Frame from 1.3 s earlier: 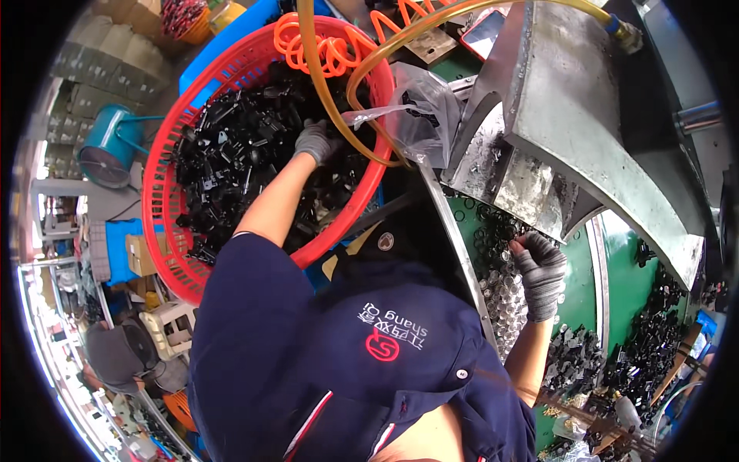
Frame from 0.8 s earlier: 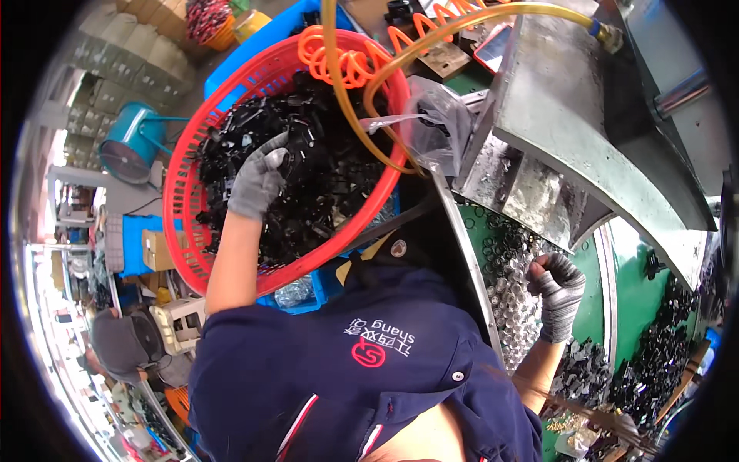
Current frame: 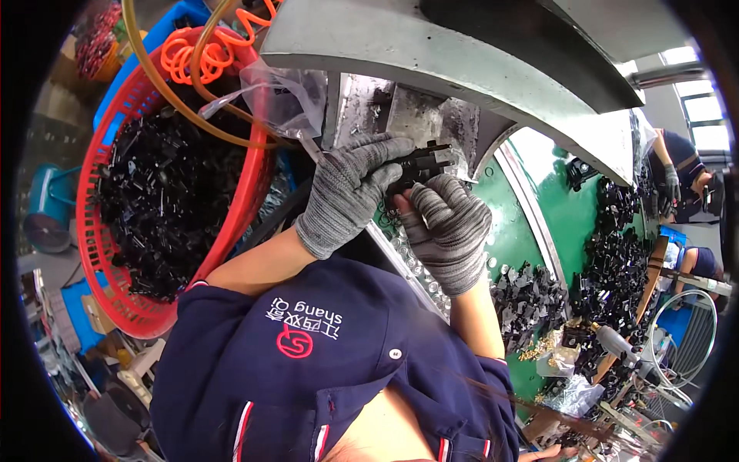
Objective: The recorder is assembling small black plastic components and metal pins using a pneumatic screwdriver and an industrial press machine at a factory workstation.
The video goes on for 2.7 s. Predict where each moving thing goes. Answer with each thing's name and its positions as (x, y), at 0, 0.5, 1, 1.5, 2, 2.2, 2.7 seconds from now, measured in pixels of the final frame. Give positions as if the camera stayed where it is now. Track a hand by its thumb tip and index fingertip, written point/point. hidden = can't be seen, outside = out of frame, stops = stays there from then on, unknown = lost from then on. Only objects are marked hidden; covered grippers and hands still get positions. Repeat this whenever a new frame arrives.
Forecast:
black plastic housing: (413, 166) (436, 170) (387, 232) (408, 214) (418, 191) (418, 182) (412, 127)
small round silvery cap: hidden hidden hidden (470, 200) (442, 186) (446, 181) hidden
left hand: (395, 168)/(407, 144) (404, 185)/(417, 153) (371, 260)/(409, 196) (395, 241)/(413, 193) (416, 223)/(417, 158) (421, 215)/(418, 149) (419, 135)/(405, 98)
right hand: (403, 202)/(414, 189) (412, 198)/(428, 161) (399, 244)/(397, 199) (471, 202)/(477, 194) (450, 191)/(453, 180) (446, 177)/(448, 161) (440, 146)/(445, 127)

